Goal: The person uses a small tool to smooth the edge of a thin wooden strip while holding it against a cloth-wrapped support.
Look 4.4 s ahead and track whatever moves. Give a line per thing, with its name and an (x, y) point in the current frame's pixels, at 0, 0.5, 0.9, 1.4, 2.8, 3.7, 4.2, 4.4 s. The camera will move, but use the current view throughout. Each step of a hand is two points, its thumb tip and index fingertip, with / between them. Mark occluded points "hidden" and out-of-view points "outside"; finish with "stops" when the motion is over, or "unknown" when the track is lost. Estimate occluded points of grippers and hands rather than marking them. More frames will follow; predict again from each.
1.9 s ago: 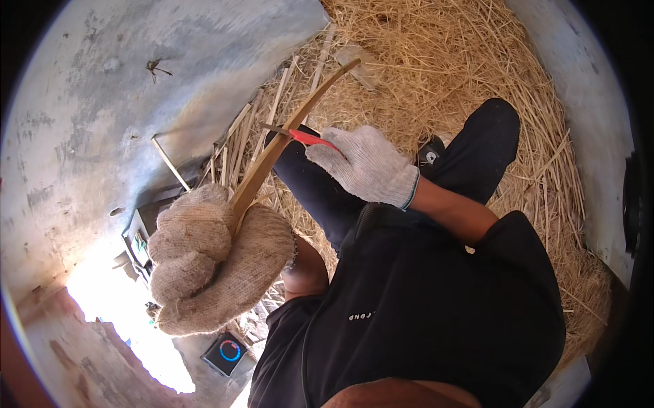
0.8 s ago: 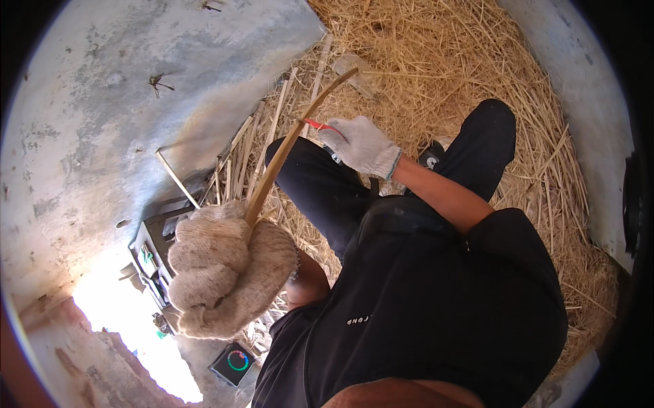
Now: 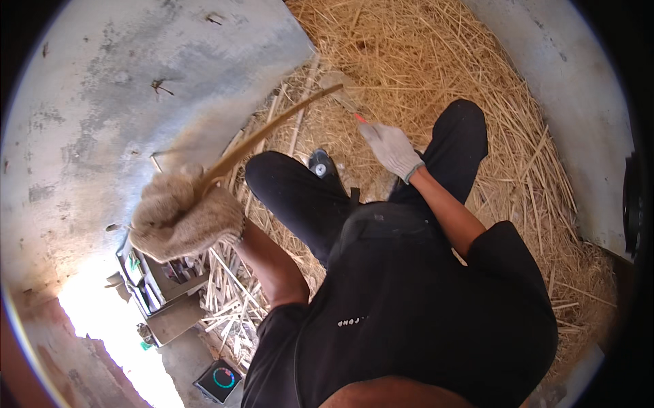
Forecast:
thin bamboo strip: (264, 133) (261, 117) (253, 110) (250, 111) (237, 148) (244, 150) (236, 154) (255, 156)
red utility knife: (360, 118) (300, 112) (361, 85) (307, 104) (336, 125) (325, 112) (288, 144) (340, 110)
left hand: (150, 252)/(177, 203) (139, 228)/(177, 186) (114, 225)/(158, 207) (114, 219)/(164, 212) (156, 239)/(175, 200) (177, 212)/(194, 183) (176, 207)/(193, 183) (180, 205)/(197, 183)
right hand: (363, 133)/(371, 138) (303, 120)/(322, 129) (361, 91)/(365, 102) (317, 101)/(327, 110) (329, 140)/(339, 138) (328, 127)/(338, 127) (310, 153)/(318, 148) (346, 121)/(354, 119)

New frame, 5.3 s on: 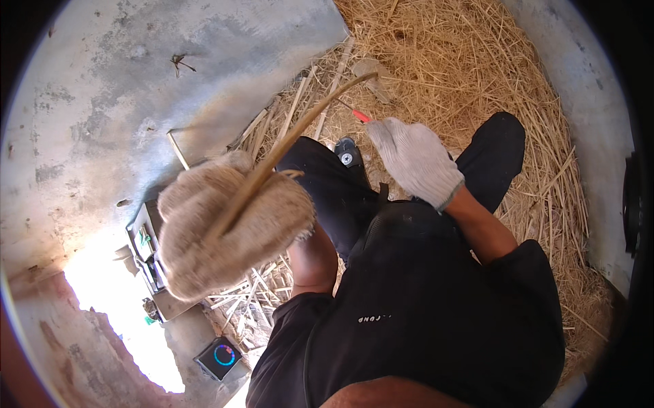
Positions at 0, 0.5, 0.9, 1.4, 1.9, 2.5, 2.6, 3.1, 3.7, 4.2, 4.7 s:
thin bamboo strip: (285, 145) (279, 154) (285, 143) (280, 145) (288, 149) (286, 154) (288, 154) (270, 145) (274, 134) (275, 134) (304, 131)
red utility knife: (362, 116) (300, 185) (365, 111) (307, 171) (404, 124) (354, 121) (381, 103) (337, 110) (396, 89) (339, 100) (384, 81)
left hand: (206, 219)/(221, 199) (195, 230)/(210, 213) (199, 216)/(212, 202) (198, 217)/(209, 208) (197, 184)/(190, 189) (171, 251)/(163, 225) (167, 256)/(158, 229) (150, 276)/(131, 252) (150, 275)/(139, 250) (146, 268)/(159, 243) (157, 285)/(213, 238)
right hand: (376, 131)/(390, 134) (325, 222)/(330, 200) (368, 133)/(374, 135) (321, 200)/(344, 189) (402, 137)/(404, 134) (367, 138)/(376, 141) (387, 115)/(397, 123) (352, 122)/(360, 123) (399, 96)/(403, 100) (352, 105)/(358, 106) (393, 94)/(389, 91)

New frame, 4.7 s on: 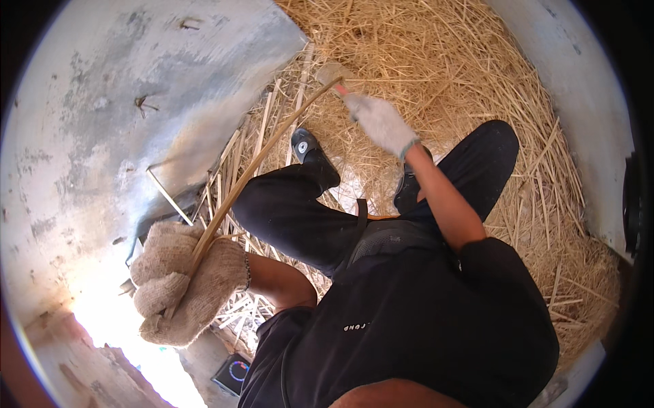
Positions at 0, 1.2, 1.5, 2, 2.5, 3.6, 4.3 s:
thin bamboo strip: (245, 176) (237, 205) (248, 203) (230, 188) (230, 195) (265, 174) (249, 171)
red utility knife: (340, 91) (285, 215) (349, 123) (289, 188) (262, 205) (360, 109) (325, 95)
left hand: (146, 331)/(181, 290) (199, 307)/(209, 290) (234, 290)/(227, 290) (155, 335)/(145, 278) (178, 347)/(190, 285) (183, 338)/(214, 292) (166, 328)/(199, 291)
right hand: (350, 103)/(348, 99) (294, 233)/(304, 219) (352, 138)/(362, 139) (302, 201)/(305, 192) (278, 224)/(294, 215) (355, 114)/(367, 119) (334, 104)/(346, 107)

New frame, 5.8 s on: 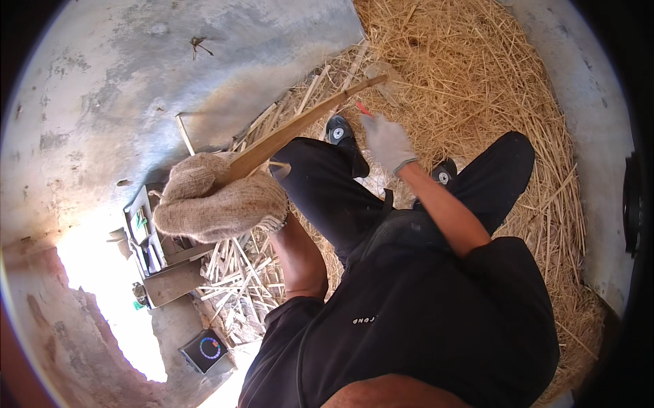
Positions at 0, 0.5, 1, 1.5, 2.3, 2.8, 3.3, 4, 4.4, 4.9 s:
thin bamboo strip: (290, 131) (305, 131) (313, 122) (302, 121) (303, 123) (319, 119) (309, 103) (303, 114) (290, 125) (297, 127)
red utility knife: (364, 109) (337, 120) (404, 107) (355, 103) (381, 100) (422, 113) (345, 128) (395, 103) (326, 141) (391, 113)
left hand: (172, 220)/(186, 191) (187, 209)/(195, 178) (205, 233)/(202, 196) (149, 244)/(186, 216) (170, 258)/(192, 222) (174, 261)/(230, 233) (176, 223)/(242, 206) (167, 238)/(231, 216) (146, 228)/(206, 173) (168, 240)/(195, 162)
right hand: (361, 131)/(370, 132) (350, 133)/(354, 134) (402, 113)/(409, 116) (358, 114)/(366, 118) (388, 109)/(388, 114) (416, 114)/(422, 123) (355, 145)/(358, 150) (396, 109)/(402, 123) (339, 162)/(337, 160) (386, 126)/(396, 127)

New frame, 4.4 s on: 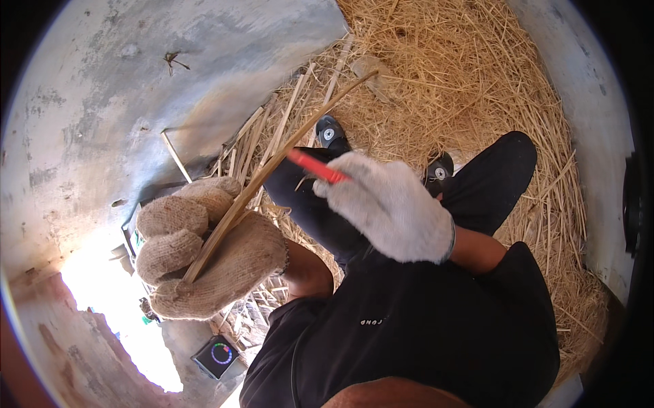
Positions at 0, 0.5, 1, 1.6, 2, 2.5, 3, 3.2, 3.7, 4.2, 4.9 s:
thin bamboo strip: (272, 165) (278, 175) (286, 159) (294, 137) (298, 131) (286, 156) (296, 155) (312, 150) (293, 161) (304, 155) (284, 184)
red utility knife: (315, 166) (386, 116) (333, 125) (358, 98) (353, 88) (398, 93) (361, 106) (394, 92) (373, 91) (367, 101) (310, 202)
left hand: (145, 293)/(191, 229) (167, 309)/(176, 230) (159, 318)/(174, 237) (157, 286)/(170, 240) (156, 283)/(186, 237) (127, 298)/(172, 276) (132, 313)/(184, 290) (137, 319)/(195, 288) (142, 319)/(198, 296) (135, 335)/(192, 301) (164, 358)/(222, 315)
right hand: (330, 192)/(329, 185) (381, 131)/(391, 130) (343, 145)/(351, 142) (368, 110)/(366, 110) (362, 97)/(371, 99) (396, 97)/(404, 108) (370, 120)/(377, 114) (383, 109)/(389, 109) (378, 105)/(381, 109) (374, 115)/(376, 112) (330, 227)/(331, 214)

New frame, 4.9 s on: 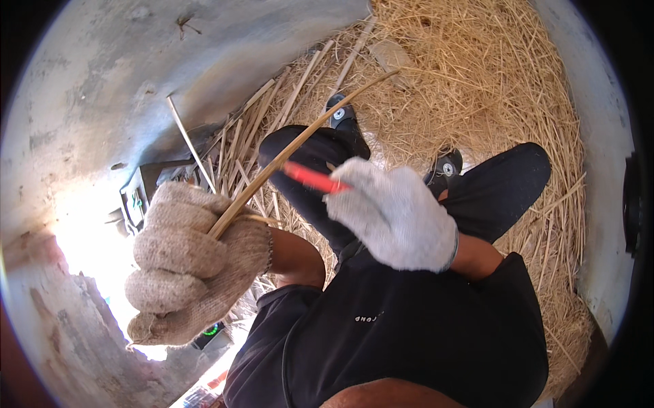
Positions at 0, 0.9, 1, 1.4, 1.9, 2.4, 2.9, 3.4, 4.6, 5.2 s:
thin bamboo strip: (285, 155) (293, 143) (294, 145) (315, 176) (321, 170) (320, 157) (286, 187) (285, 164) (317, 148) (279, 141)
red utility knife: (312, 178) (307, 188) (309, 185) (410, 110) (365, 110) (388, 83) (420, 90) (360, 110) (422, 100) (292, 152)
left hand: (136, 333)/(199, 294) (142, 289)/(118, 248) (144, 294)/(119, 250) (184, 350)/(223, 298) (177, 376)/(228, 312) (161, 338)/(222, 292) (164, 359)/(210, 318) (152, 336)/(187, 283) (148, 329)/(217, 291) (119, 308)/(171, 264)
right hand: (330, 209)/(333, 194) (325, 224)/(329, 196) (325, 211)/(332, 185) (412, 123)/(420, 128) (386, 131)/(384, 127) (392, 101)/(396, 100) (422, 95)/(429, 104) (365, 140)/(367, 129) (418, 106)/(422, 108) (318, 188)/(309, 177)

